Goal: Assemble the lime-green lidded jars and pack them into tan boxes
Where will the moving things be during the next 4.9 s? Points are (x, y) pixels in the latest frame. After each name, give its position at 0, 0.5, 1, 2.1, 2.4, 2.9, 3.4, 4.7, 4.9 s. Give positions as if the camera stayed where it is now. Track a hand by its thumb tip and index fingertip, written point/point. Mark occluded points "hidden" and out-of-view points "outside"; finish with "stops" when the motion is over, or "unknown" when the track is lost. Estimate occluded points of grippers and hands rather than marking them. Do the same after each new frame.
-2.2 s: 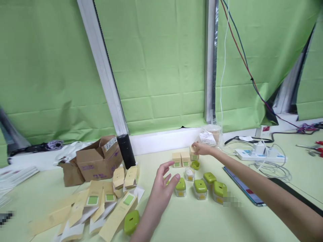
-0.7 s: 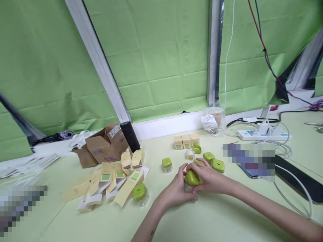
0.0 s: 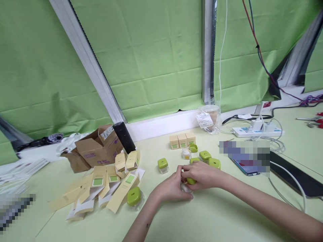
lime-green jar lid: (191, 179) (195, 169) (189, 164) (182, 169) (184, 169) (185, 164) (182, 161) (181, 169) (187, 165)
small yellow loop: (185, 175) (184, 165) (186, 165) hidden hidden hidden (193, 161) (193, 164) hidden
left hand: (192, 199)/(188, 174) (189, 167)/(183, 170) (187, 169)/(184, 165) (186, 171)/(187, 174) (185, 170)/(184, 173) (185, 168)/(184, 164) (186, 169)/(183, 163) (190, 178)/(180, 159) (190, 184)/(186, 170)
right hand: (191, 185)/(187, 186) (186, 165)/(186, 170) (192, 165)/(184, 157) (188, 183)/(184, 162) (192, 174)/(185, 159) (190, 162)/(191, 165) (192, 159)/(194, 164) (192, 166)/(192, 167) (191, 159)/(193, 162)

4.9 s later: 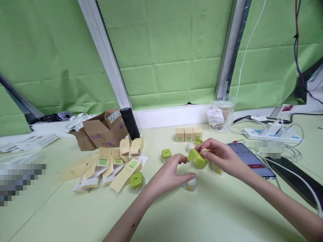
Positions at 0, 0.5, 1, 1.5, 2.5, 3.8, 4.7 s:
lime-green jar lid: (197, 159) (197, 164) (205, 169) (208, 180) (217, 151) (208, 159) (205, 160)
clear jar body with yellow sticker: (190, 182) (188, 185) (190, 177) (192, 166) stops
small yellow loop: hidden hidden hidden (204, 176) hidden (219, 158) hidden
white rounded insert: (191, 181) (187, 183) (188, 172) (188, 182) (189, 159) (196, 157) (194, 160)
left hand: (196, 178)/(192, 164) (187, 187)/(187, 185) (189, 177)/(188, 170) (193, 194)/(189, 181) (190, 169)/(187, 153) (199, 165)/(193, 152) (201, 169)/(191, 155)
right hand: (201, 153)/(202, 156) (199, 156)/(200, 159) (201, 160)/(201, 163) (203, 183)/(194, 177) (216, 137)/(209, 140) (209, 158)/(207, 154) (207, 168)/(205, 155)

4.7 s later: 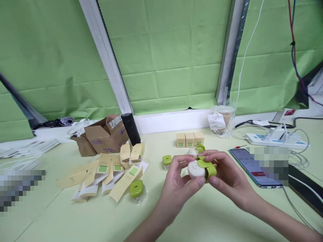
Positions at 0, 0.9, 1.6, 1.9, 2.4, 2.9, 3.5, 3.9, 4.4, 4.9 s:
lime-green jar lid: (207, 169) (193, 167) (196, 170) (197, 167) (202, 166) (204, 168) (201, 164) (202, 152) (203, 149) (198, 160)
clear jar body with yellow sticker: (193, 176) (193, 176) (193, 176) (193, 176) (193, 176) (193, 176) (193, 176) (193, 176) (195, 169) (199, 175)
small yellow loop: hidden hidden hidden hidden hidden hidden hidden (206, 146) (208, 144) (201, 153)
white rounded insert: (196, 169) (196, 179) (195, 180) (198, 176) (206, 174) (207, 175) (205, 173) (202, 159) (203, 156) (197, 171)
left hand: (203, 179)/(193, 164) (205, 186)/(199, 175) (207, 192)/(196, 172) (207, 193)/(194, 164) (202, 181)/(200, 158) (201, 185)/(200, 160) (204, 182)/(200, 158) (199, 186)/(184, 162) (191, 166)/(193, 168) (187, 160)/(202, 166)
right hand: (210, 177)/(207, 164) (204, 189)/(203, 178) (204, 191)/(206, 184) (205, 182)/(207, 168) (207, 184)/(204, 165) (209, 187)/(206, 165) (206, 162)/(194, 154) (206, 154)/(205, 150) (206, 150)/(201, 145) (200, 166)/(195, 155)

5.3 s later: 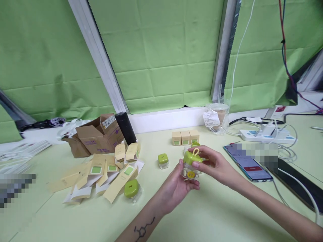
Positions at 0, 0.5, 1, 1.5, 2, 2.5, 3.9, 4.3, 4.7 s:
lime-green jar lid: (192, 159) (189, 164) (192, 173) (195, 161) (217, 156) (206, 168) (214, 167) (215, 165) (213, 168)
clear jar body with yellow sticker: (191, 173) (187, 175) (193, 182) (195, 171) (218, 169) (208, 184) hidden hidden hidden
small yellow loop: (196, 152) (191, 158) (198, 154) (207, 150) (216, 145) (204, 157) hidden hidden (210, 164)
tan carton with green label: (120, 182) (120, 182) (110, 188) (137, 156) (176, 162) (172, 171) (189, 191) (191, 192) (182, 190)
left hand: (181, 159)/(194, 162) (181, 158)/(195, 162) (147, 164)/(140, 161) (141, 160)/(140, 149) (180, 174)/(175, 156) (174, 155)/(168, 150) (188, 164)/(188, 154) (191, 171)/(187, 149) (184, 160)/(183, 158)
right hand: (193, 164)/(189, 153) (190, 172)/(186, 164) (196, 183)/(189, 171) (198, 170)/(191, 157) (220, 157)/(206, 153) (199, 161)/(191, 158) (206, 172)/(194, 162) (206, 168)/(196, 158) (205, 176)/(193, 156)

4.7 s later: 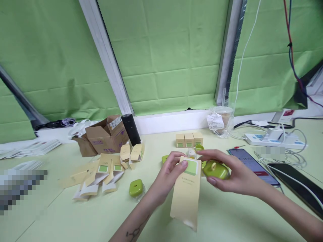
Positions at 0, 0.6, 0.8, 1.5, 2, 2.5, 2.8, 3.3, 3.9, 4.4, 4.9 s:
lime-green jar lid: (216, 169) (211, 157) (214, 150) (213, 148) hidden hidden hidden hidden hidden hidden hidden
clear jar body with yellow sticker: hidden (211, 169) (213, 161) hidden hidden hidden hidden hidden hidden hidden hidden
small yellow loop: (213, 166) (214, 149) (218, 143) (217, 147) hidden hidden hidden hidden hidden hidden hidden
tan carton with green label: (187, 188) (190, 162) (194, 162) (193, 162) (202, 162) (196, 169) (195, 170) (195, 168) (195, 173) (196, 170) (209, 137)
left hand: (188, 161)/(187, 159) (178, 156)/(190, 157) (181, 159)/(190, 157) (179, 163)/(174, 156) (191, 167)/(182, 161) (193, 176)/(192, 156) (201, 184)/(188, 155) (198, 181)/(189, 161) (203, 187)/(189, 155) (204, 183)/(176, 148) (167, 148)/(160, 139)
right hand: (208, 177)/(197, 157) (208, 161)/(201, 152) (211, 151)/(204, 142) (212, 149)/(206, 147) (216, 145)/(211, 149) (209, 150)/(198, 155) (204, 161)/(199, 157) (209, 162)/(200, 151) (203, 163)/(195, 161) (202, 175)/(192, 154) (208, 133)/(207, 131)

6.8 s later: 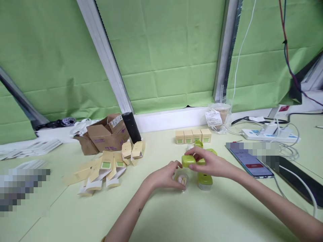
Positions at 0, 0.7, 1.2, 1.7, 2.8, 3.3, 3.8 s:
lime-green jar lid: (189, 161) (192, 150) (187, 159) (187, 160) (186, 160) (188, 157) (192, 159)
small yellow loop: (184, 180) (182, 160) (180, 155) (186, 161) hidden hidden hidden
right hand: (191, 167)/(186, 157) (194, 152)/(189, 144) (191, 161)/(190, 151) (195, 165)/(192, 151) (191, 167)/(189, 154) (194, 156)/(188, 154) (197, 161)/(197, 160)

